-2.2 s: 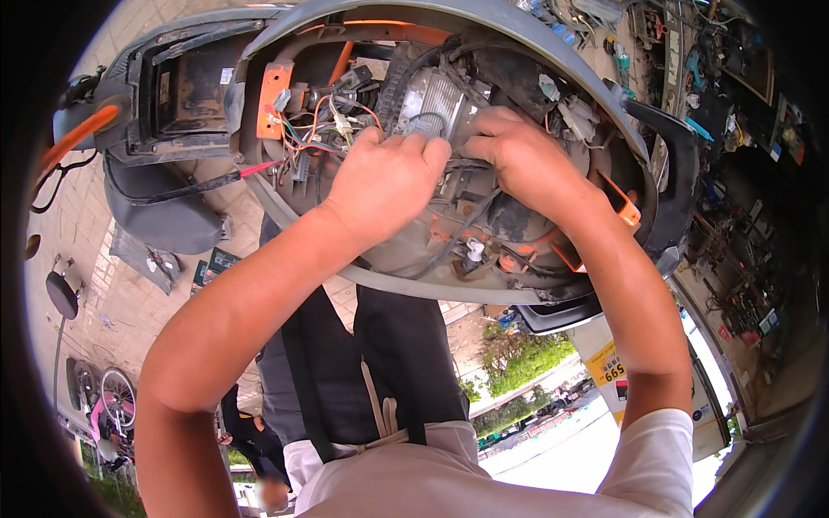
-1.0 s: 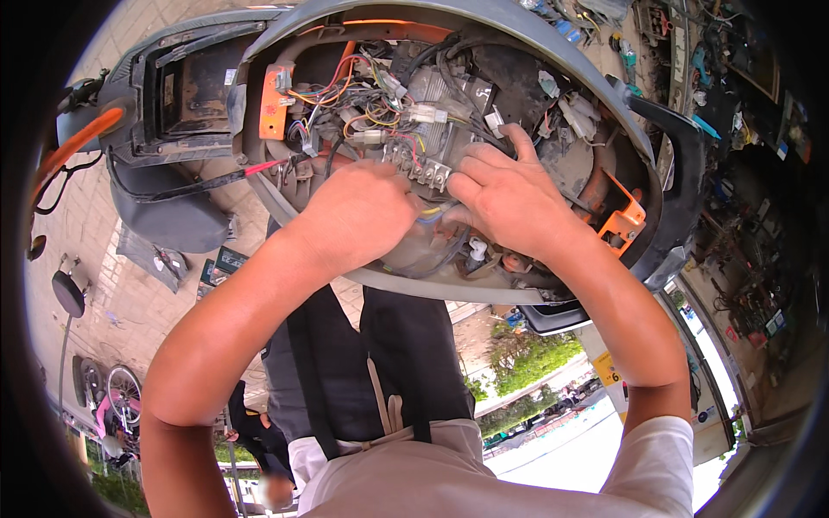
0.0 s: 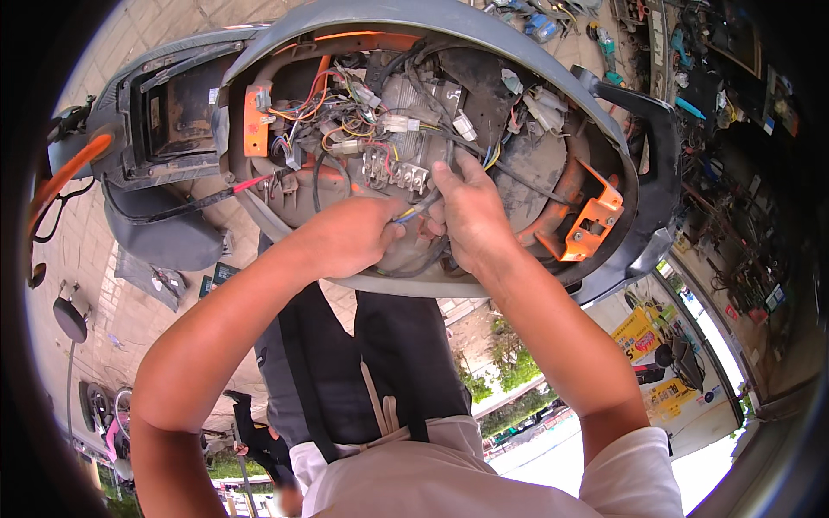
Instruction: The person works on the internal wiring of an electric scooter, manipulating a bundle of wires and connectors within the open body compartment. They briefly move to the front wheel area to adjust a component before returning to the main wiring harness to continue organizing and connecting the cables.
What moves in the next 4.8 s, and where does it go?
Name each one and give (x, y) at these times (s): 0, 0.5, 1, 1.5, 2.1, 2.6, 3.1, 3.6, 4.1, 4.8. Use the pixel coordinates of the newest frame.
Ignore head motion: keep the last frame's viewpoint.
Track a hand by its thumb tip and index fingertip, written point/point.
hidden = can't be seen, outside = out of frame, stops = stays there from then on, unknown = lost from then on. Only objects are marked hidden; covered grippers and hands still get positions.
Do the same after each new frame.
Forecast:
short gray cable with yellow, green and blue leads: (414, 211) (425, 202) (435, 194) (445, 185) (432, 164) (434, 157) (426, 185) (431, 185) (432, 189) (430, 176)
left hand: (400, 230)/(392, 224) (435, 218)/(426, 205) (454, 181)/(454, 162) (430, 202)/(426, 184) (427, 182)/(433, 193) (401, 197)/(396, 177) (405, 206)/(405, 210) (407, 219)/(409, 217) (406, 221)/(400, 233) (387, 185)/(384, 196)
right hand: (436, 164)/(435, 160) (438, 159)/(445, 143) (473, 210)/(474, 167) (465, 191)/(465, 182) (444, 173)/(463, 169) (441, 171)/(462, 167) (444, 191)/(458, 185) (410, 183)/(419, 206) (423, 197)/(423, 203) (429, 182)/(432, 187)

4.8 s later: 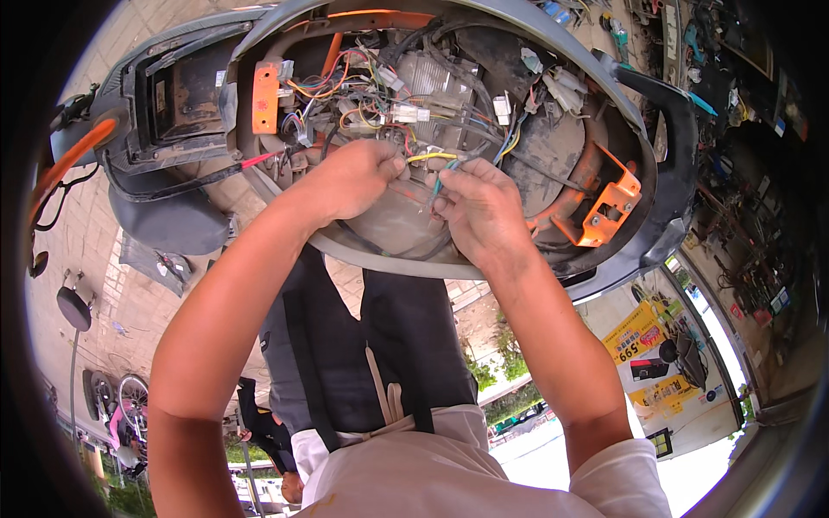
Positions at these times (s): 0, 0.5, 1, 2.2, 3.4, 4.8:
left hand: (400, 165)/(396, 177) (423, 199)/(417, 193) (424, 177)/(422, 182) (404, 175)/(402, 167) (403, 148)/(408, 143) (410, 163)/(412, 158)
right hand: (444, 163)/(446, 169) (434, 168)/(435, 171) (437, 152)/(439, 167) (447, 145)/(449, 165) (439, 154)/(443, 162) (436, 155)/(440, 161)

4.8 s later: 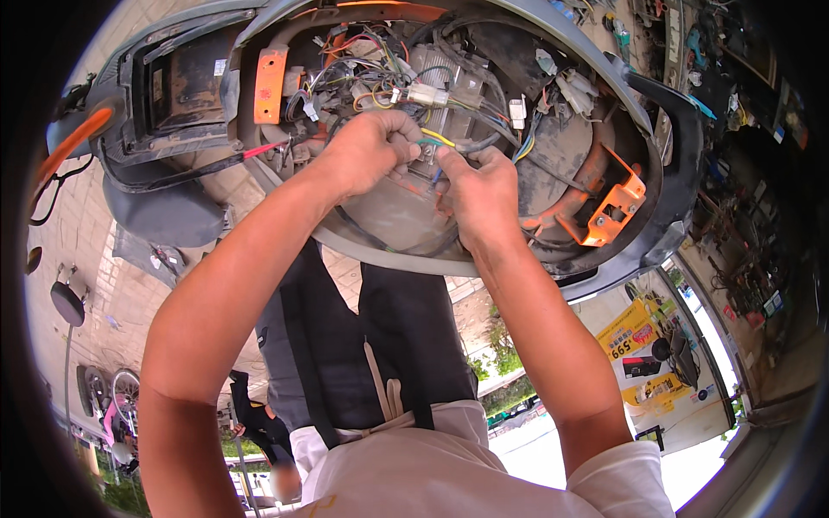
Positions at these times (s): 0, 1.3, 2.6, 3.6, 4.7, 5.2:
short gray cable with yellow, green and blue leads: (446, 144) (460, 140) (460, 141) (461, 123) (463, 124) (448, 114)
terminal block with metal studs: (421, 154) hidden (434, 152) stops
left hand: (415, 157)/(417, 152) (434, 145)/(432, 135) (431, 141)/(435, 129) (430, 156)/(437, 125) (434, 148)/(430, 126) (432, 145)/(419, 122)
right hand: (442, 150)/(445, 155) (453, 137)/(456, 139) (443, 166)/(449, 179) (448, 141)/(462, 145) (451, 142)/(456, 159) (468, 136)/(472, 130)

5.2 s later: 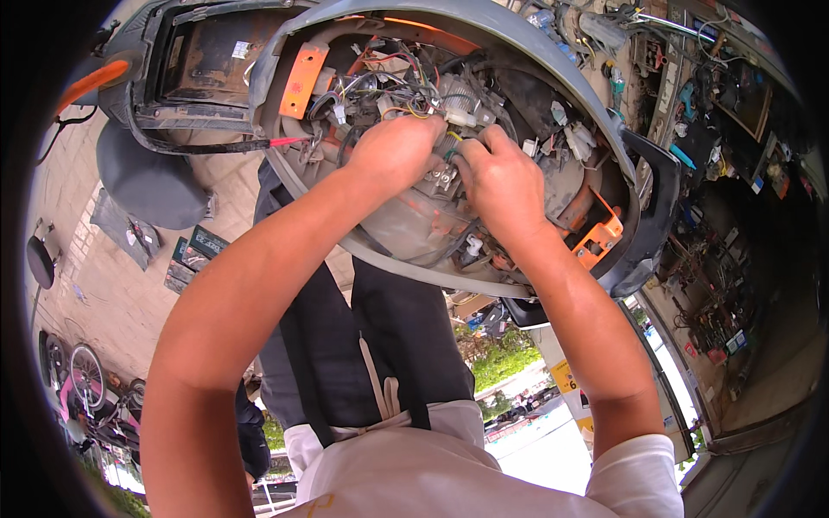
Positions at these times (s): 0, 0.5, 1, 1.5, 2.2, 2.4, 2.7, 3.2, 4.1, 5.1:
short gray cable with yellow, green and blue leads: (455, 140) (432, 125) (426, 130) hidden hidden hidden hidden hidden (451, 153) (451, 153)
long black motor cable with ring terminals: (525, 178) (525, 178) (525, 178) (525, 178) (525, 178) (525, 178) (525, 178) (525, 178) (525, 178) (511, 202)
left hand: (434, 166)/(425, 143) (425, 162)/(407, 139) (414, 168)/(412, 145) (409, 165)/(411, 139) (413, 164)/(415, 132) (412, 164)/(415, 135) (413, 160)/(416, 131) (411, 159)/(415, 133) (406, 162)/(408, 142) (419, 255)/(417, 234)
right hand: (470, 164)/(476, 158) (441, 146)/(440, 139) (443, 149)/(444, 141) (455, 148)/(446, 143) (441, 139)/(435, 130) (449, 146)/(444, 136) (446, 146)/(446, 136) (441, 146)/(454, 130) (444, 212)/(458, 197) (491, 209)/(495, 208)

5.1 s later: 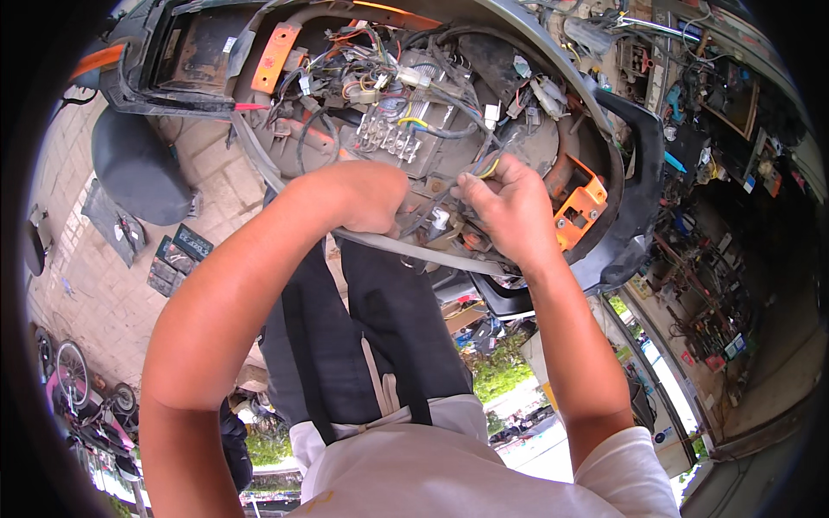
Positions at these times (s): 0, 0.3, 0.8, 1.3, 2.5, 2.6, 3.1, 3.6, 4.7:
long black motor cable with ring terminals: (483, 174) (475, 173) (415, 157) (388, 159) (387, 182) (388, 184) (376, 175) (385, 176) (398, 182)
left hand: (387, 237)/(387, 217) (332, 222)/(332, 210) (348, 223)/(348, 207) (394, 154)/(391, 157) (361, 150)/(356, 149) (361, 155)/(358, 152) (354, 161)/(360, 152) (376, 176)/(373, 170) (372, 181)/(371, 174)
right hand: (463, 183)/(468, 184) (463, 184)/(474, 171) (428, 175)/(428, 162) (412, 175)/(411, 167) (431, 206)/(427, 201) (422, 207)/(421, 203) (398, 196)/(397, 193) (393, 192)/(403, 183) (427, 188)/(431, 187)

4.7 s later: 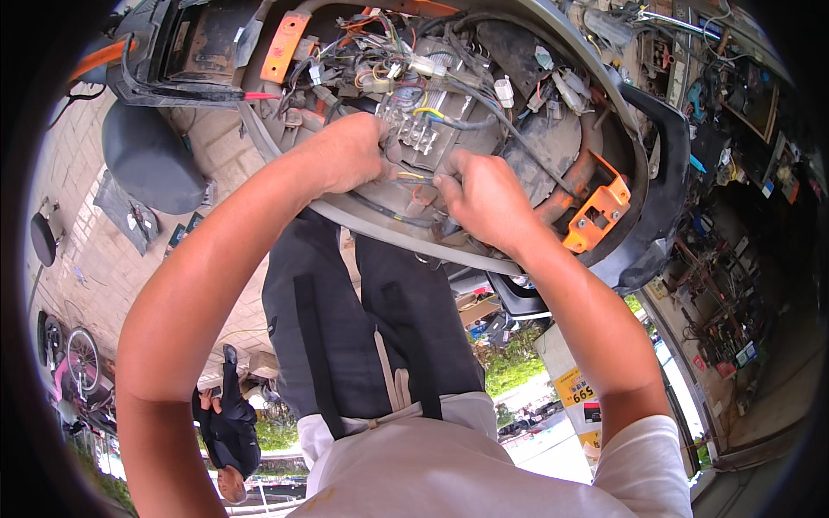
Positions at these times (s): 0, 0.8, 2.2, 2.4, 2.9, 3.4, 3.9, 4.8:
long black motor cable with ring terminals: (412, 176) (396, 169) (407, 163) (407, 162) (406, 161) (402, 164) (421, 172) (419, 174)
left hand: (387, 173)/(387, 166) (371, 154)/(377, 150) (371, 121)/(374, 113) (369, 125)/(376, 115) (399, 179)/(393, 159) (395, 171)/(404, 158) (403, 179)/(397, 170) (408, 160)/(405, 164)
right hand: (444, 181)/(449, 180) (403, 161)/(408, 156) (444, 190)/(448, 180) (442, 189)/(446, 178) (419, 163)/(420, 160) (421, 184)/(415, 168) (427, 171)/(440, 178) (441, 155)/(427, 151)

